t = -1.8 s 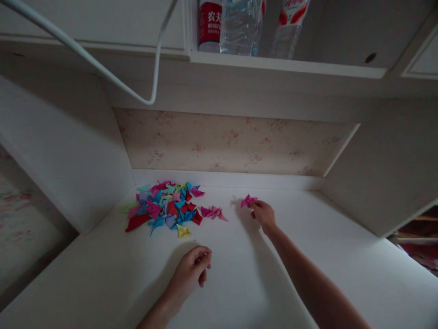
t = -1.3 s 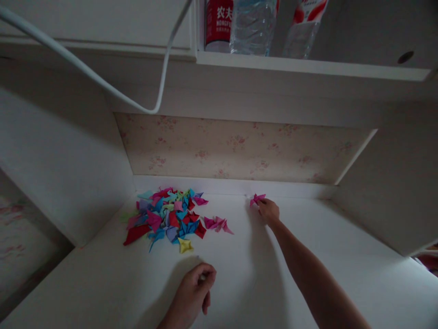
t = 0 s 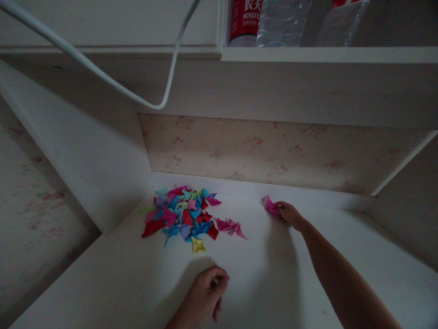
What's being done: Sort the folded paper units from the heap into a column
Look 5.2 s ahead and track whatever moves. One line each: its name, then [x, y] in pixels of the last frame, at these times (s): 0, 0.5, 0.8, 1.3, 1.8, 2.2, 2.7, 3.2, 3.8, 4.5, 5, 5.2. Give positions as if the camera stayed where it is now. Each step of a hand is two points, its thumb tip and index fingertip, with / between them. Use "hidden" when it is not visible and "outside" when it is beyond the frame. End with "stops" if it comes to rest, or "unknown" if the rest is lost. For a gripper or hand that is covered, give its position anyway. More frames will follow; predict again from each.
light pink paper crane: [235, 228] [235, 228] [235, 228] [247, 240] [234, 282] [232, 281] [232, 284] [233, 284] [234, 282] [236, 278] stops
left hand: [230, 278]/[229, 284] [229, 282]/[230, 287] [228, 285]/[230, 287] [228, 288]/[230, 287] [233, 295]/[237, 294] [233, 293]/[236, 281] [233, 294]/[237, 295] [231, 292]/[235, 301] [233, 292]/[228, 306] [234, 293]/[231, 301] [234, 291]/[229, 303] [235, 293]/[228, 305]
right hand: [277, 209]/[273, 206] [290, 205]/[285, 204] [247, 234]/[241, 221] [252, 239]/[245, 240] [242, 286]/[233, 285] [238, 297]/[231, 293] [236, 299]/[231, 295] [238, 295]/[231, 290] [243, 288]/[236, 286] [245, 281]/[238, 282] stops

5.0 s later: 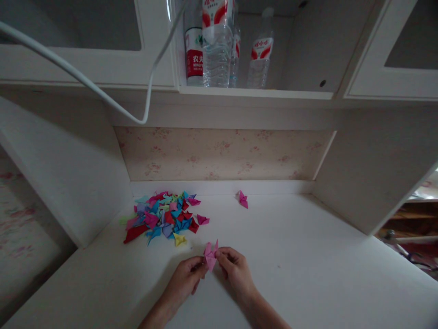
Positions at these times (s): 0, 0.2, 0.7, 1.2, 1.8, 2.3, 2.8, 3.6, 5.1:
light pink paper crane: [211, 254] [211, 254] [210, 255] [210, 253] [225, 236] [258, 199] [250, 198] stops
right hand: [217, 252]/[214, 257] [217, 251]/[213, 256] [216, 251]/[212, 256] [217, 250]/[212, 248] [233, 233]/[230, 238] [262, 198]/[262, 200] [255, 197]/[253, 197] [264, 199]/[265, 197] [177, 230]/[179, 233]

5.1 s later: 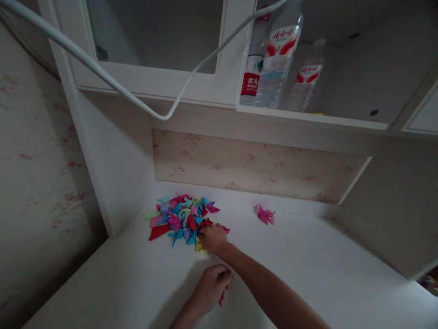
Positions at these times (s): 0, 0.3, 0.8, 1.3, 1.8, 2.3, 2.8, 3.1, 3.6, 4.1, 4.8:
blue folded paper boat: hidden [205, 225] [234, 248] [229, 262] [229, 262] [230, 261] [230, 262] [231, 265] [266, 239] [269, 239] [270, 240]
left hand: [232, 272]/[233, 282] [233, 272]/[231, 284] [224, 257]/[225, 261] [223, 258]/[220, 257] [224, 259]/[221, 260] [224, 259]/[221, 260] [225, 259]/[222, 259] [226, 261]/[224, 262] [227, 264]/[225, 268] [226, 265]/[225, 269] [224, 267]/[226, 271]
right hand: [200, 236]/[201, 239] [209, 226]/[207, 230] [239, 261]/[236, 260] [241, 265]/[234, 261] [241, 260]/[238, 254] [240, 260]/[236, 262] [242, 260]/[237, 263] [243, 259]/[238, 264] [275, 236]/[271, 240] [278, 236]/[275, 236] [241, 231]/[239, 234]

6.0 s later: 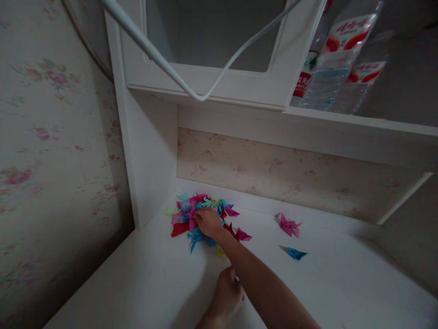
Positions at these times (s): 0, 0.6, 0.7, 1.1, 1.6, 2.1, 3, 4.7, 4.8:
magenta paper crane: [194, 218] [275, 276] [280, 281] [282, 280] [280, 284] [278, 283] [279, 286] [295, 234] [296, 234]
left hand: [249, 275]/[251, 283] [251, 270]/[249, 273] [259, 272]/[257, 275] [288, 289]/[279, 276] [284, 291]/[279, 277] [279, 291]/[278, 276] [277, 282]/[275, 280] [297, 234]/[295, 236] [295, 234]/[294, 237]
right hand: [196, 215]/[195, 219] [286, 278]/[279, 280] [292, 283]/[284, 285] [296, 283]/[284, 280] [293, 295]/[282, 286] [288, 292]/[276, 287] [287, 300]/[274, 287] [282, 280]/[277, 273] [284, 280]/[277, 273]

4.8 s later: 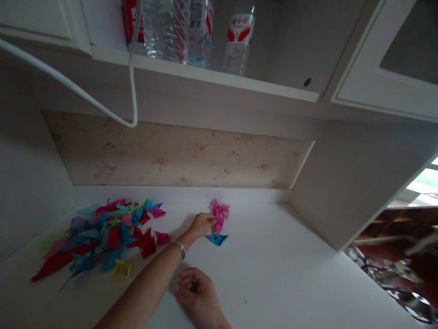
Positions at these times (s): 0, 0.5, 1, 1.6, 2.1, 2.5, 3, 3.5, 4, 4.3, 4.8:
magenta folded paper boat: [162, 238] [162, 238] [162, 238] [162, 238] [162, 238] [162, 238] [162, 238] [169, 236] [159, 291] [156, 289] [156, 289]
left hand: [216, 221]/[217, 224] [214, 222]/[216, 225] [205, 224]/[209, 221] [143, 285]/[146, 284] [142, 309]/[149, 308] [138, 306]/[145, 302] [139, 303]/[145, 300] [141, 297]/[146, 295] [141, 293]/[147, 294] [139, 295]/[145, 299] unknown
right hand: [174, 291]/[178, 279] [174, 291]/[176, 281] [172, 293]/[176, 283] [171, 299]/[173, 293] [161, 312]/[159, 311] [163, 321]/[155, 322] [168, 260]/[169, 251] [168, 242]/[168, 245] [161, 297]/[162, 309] [165, 289]/[165, 300] [163, 289]/[162, 301]

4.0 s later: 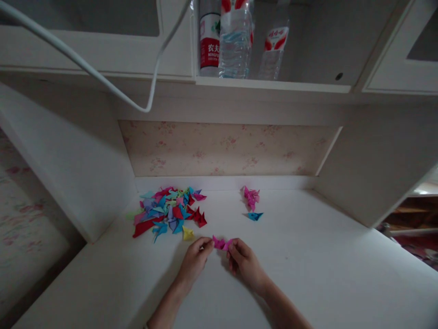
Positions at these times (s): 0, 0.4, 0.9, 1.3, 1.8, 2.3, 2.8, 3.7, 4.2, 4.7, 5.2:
magenta folded paper boat: [222, 244] [220, 243] [220, 243] [220, 241] [220, 242] [221, 242] [222, 246] [256, 222] stops
right hand: [231, 243]/[230, 252] [230, 239]/[229, 249] [229, 239]/[228, 249] [229, 240]/[228, 248] [229, 237]/[226, 245] [227, 241]/[224, 241] [231, 236]/[228, 245] [262, 220]/[260, 225] [262, 218]/[259, 219] [270, 225]/[268, 225] [245, 254]/[241, 260]

